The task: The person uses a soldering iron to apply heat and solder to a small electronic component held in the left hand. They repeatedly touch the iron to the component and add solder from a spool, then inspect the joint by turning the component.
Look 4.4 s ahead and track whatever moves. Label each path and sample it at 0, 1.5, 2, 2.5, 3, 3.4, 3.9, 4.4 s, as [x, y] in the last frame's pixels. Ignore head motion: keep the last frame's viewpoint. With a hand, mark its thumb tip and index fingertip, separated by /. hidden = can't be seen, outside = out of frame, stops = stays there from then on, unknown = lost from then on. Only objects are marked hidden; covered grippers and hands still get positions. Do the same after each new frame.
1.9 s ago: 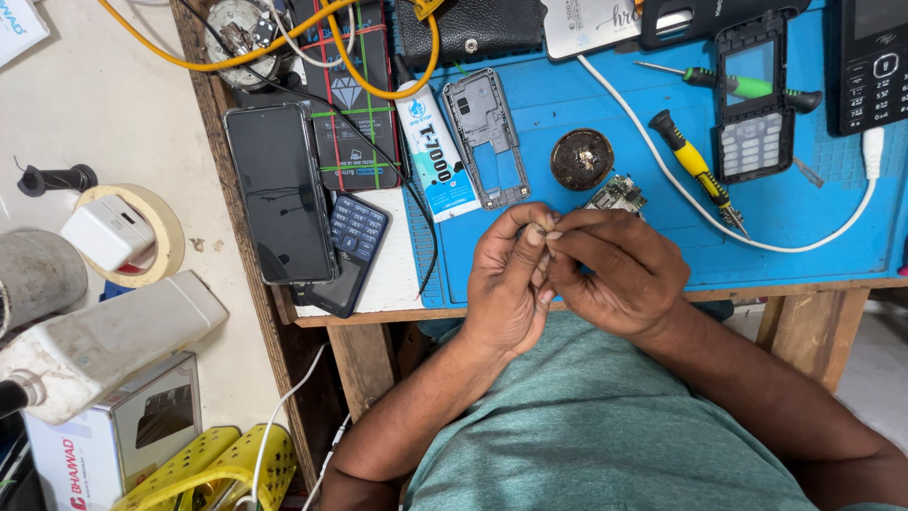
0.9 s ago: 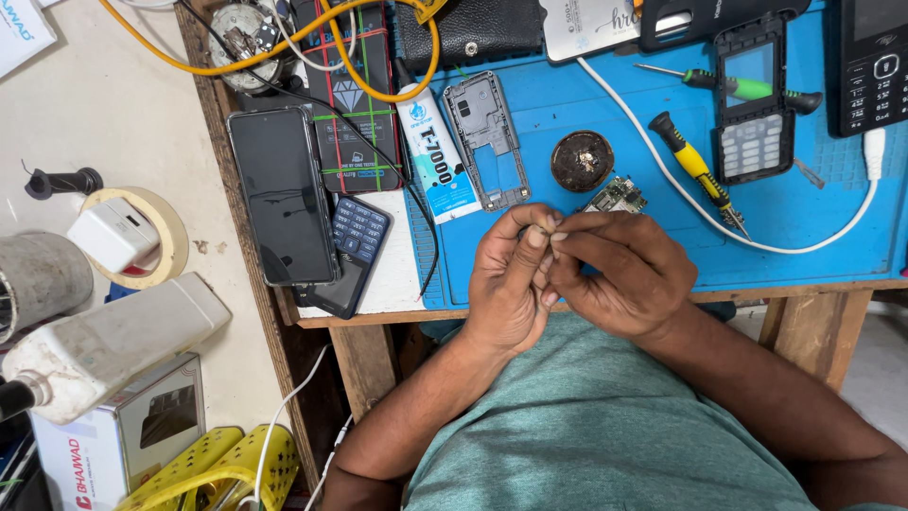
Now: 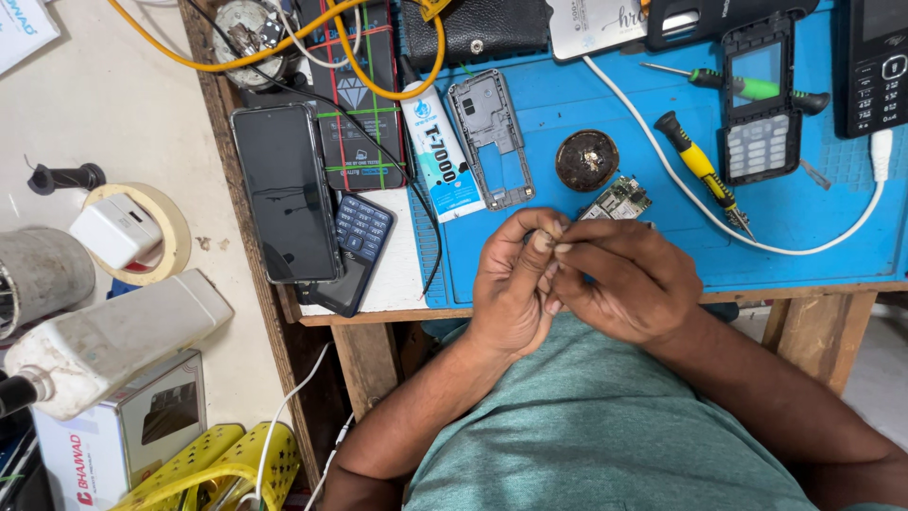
tiny metallic electronic component: [556, 238] [554, 235] [560, 240] [571, 237] [586, 242] [569, 239] [574, 243] [575, 243]
small black wire spool: hidden hidden hidden [524, 244] [522, 248] [527, 256] stops
left hand: [540, 234]/[557, 233] [538, 234]/[555, 230] [540, 239]/[558, 232] [545, 241]/[560, 223] [550, 239]/[551, 221] [558, 245]/[558, 230] stops
right hand: [548, 255]/[566, 248] [548, 249]/[568, 241] [550, 255]/[573, 245] [573, 235]/[591, 225] [595, 225]/[584, 222] [571, 245]/[584, 223] [578, 248]/[590, 229] [582, 237]/[588, 229]

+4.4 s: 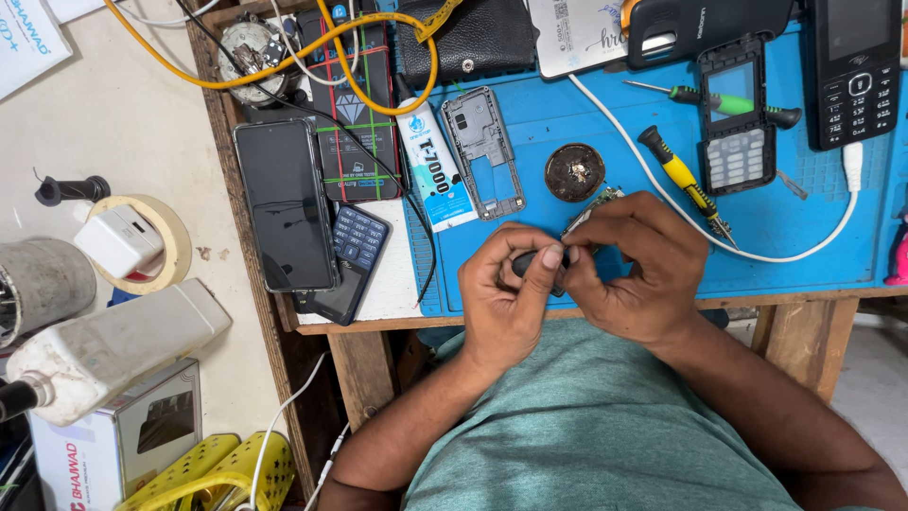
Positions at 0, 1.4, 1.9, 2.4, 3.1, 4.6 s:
tiny metallic electronic component: [565, 248] [553, 233] [556, 236] [565, 237] [553, 232] [545, 230]
small black wire spool: [525, 264] hidden [522, 253] [510, 252] stops
left hand: [554, 253]/[557, 251] [536, 237]/[554, 238] [547, 251]/[552, 235] [534, 242]/[543, 231] [541, 247]/[549, 234] [535, 238]/[543, 230]
right hand: [570, 243]/[576, 235] [562, 235]/[573, 222] [559, 234]/[567, 222] [569, 227]/[571, 222] [557, 234]/[563, 216] [553, 236]/[558, 224]

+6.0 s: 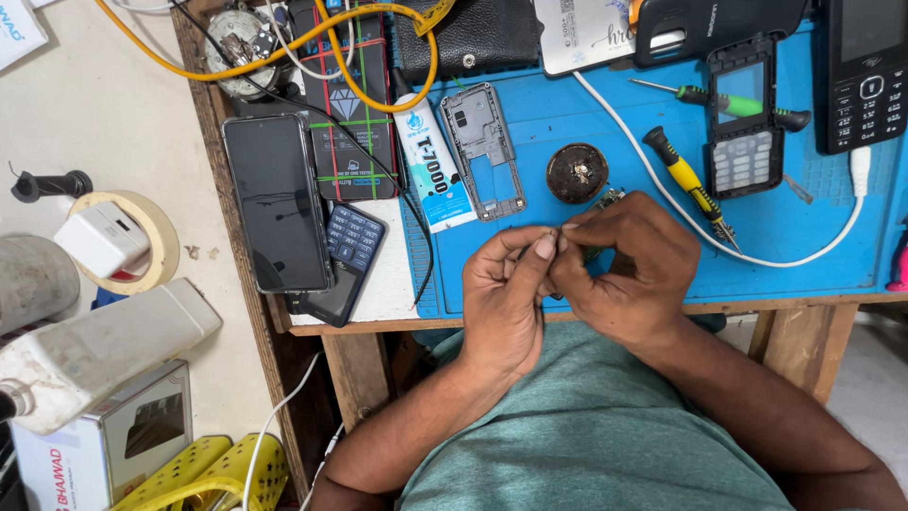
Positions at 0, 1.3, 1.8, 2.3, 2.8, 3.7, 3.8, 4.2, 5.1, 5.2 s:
right hand: [560, 234]/[573, 230] [564, 236]/[577, 241] [567, 243]/[580, 244] [561, 245]/[581, 247] [566, 236]/[580, 238] [570, 238]/[585, 241] [573, 241]/[582, 234] [573, 241]/[572, 229] stops

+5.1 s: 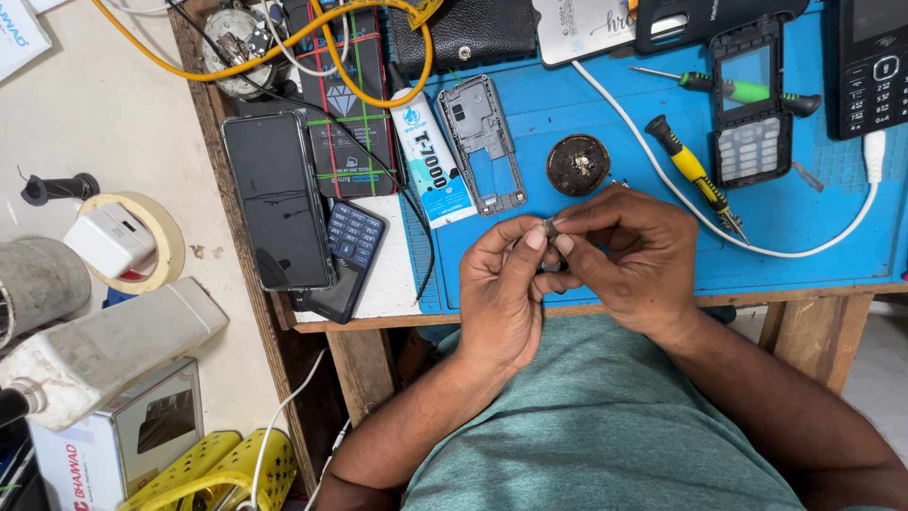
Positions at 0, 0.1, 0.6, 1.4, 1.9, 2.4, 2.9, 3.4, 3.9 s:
right hand: [566, 235]/[564, 226] [565, 235]/[563, 227] [563, 239]/[569, 230] [551, 248]/[562, 236] [576, 228]/[578, 210] [562, 239]/[565, 222] [558, 237]/[569, 225] [565, 237]/[565, 226] [567, 237]/[564, 231]

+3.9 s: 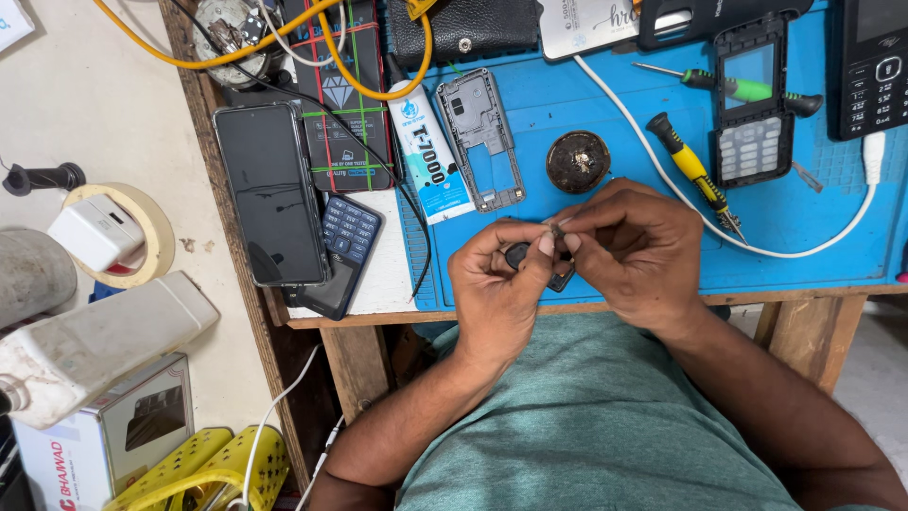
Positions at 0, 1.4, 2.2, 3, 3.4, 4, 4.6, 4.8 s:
tiny metallic electronic component: [558, 231] [558, 233] [560, 233] [562, 233] [566, 225] [582, 230] [576, 238] [575, 242]
left hand: [549, 242]/[554, 236] [550, 241]/[557, 237] [554, 243]/[558, 241] [553, 242]/[557, 239] [552, 240]/[560, 226] [563, 246]/[566, 226] [570, 247]/[573, 231] [570, 249]/[572, 237]
right hand: [568, 235]/[565, 228] [571, 236]/[567, 227] [572, 237]/[570, 231] [574, 233]/[572, 225] [584, 219]/[582, 188] [591, 215]/[589, 206] [575, 235]/[589, 223] [568, 241]/[588, 225]

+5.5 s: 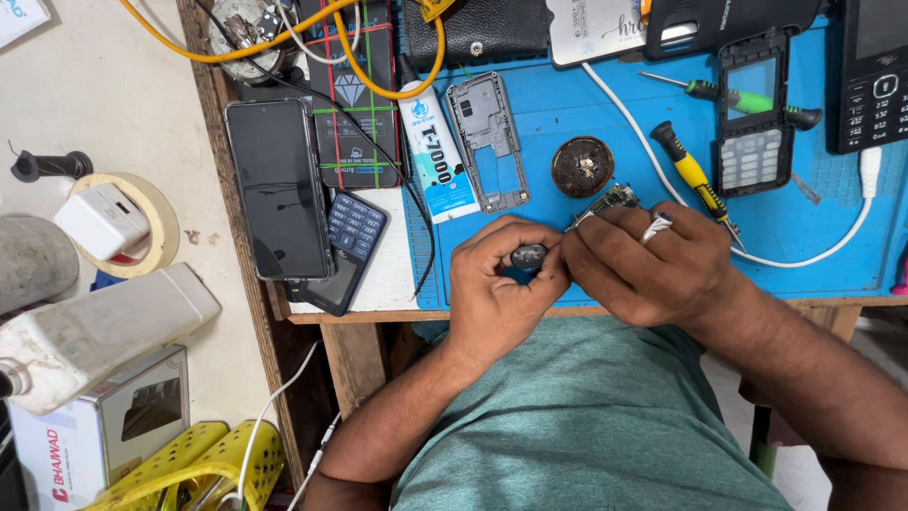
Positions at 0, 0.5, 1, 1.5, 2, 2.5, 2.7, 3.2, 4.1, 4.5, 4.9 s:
small black wire spool: [528, 258] [525, 246] [392, 311] [348, 365] hidden hidden hidden hidden hidden hidden hidden
left hand: [562, 254]/[560, 245] [552, 242]/[558, 225] [422, 301]/[421, 287] [383, 342]/[370, 330] [392, 345]/[374, 331] [386, 339]/[377, 331] [386, 338]/[378, 333] [389, 335]/[385, 340] stops
right hand: [575, 227]/[579, 227] [608, 199]/[620, 190] [550, 255]/[537, 246] [455, 328]/[446, 318] [413, 323]/[402, 310] [405, 326]/[397, 318] [404, 322]/[402, 317] [403, 319]/[404, 320] [407, 314]/[409, 316] [408, 306]/[413, 313] [408, 315]/[407, 318]

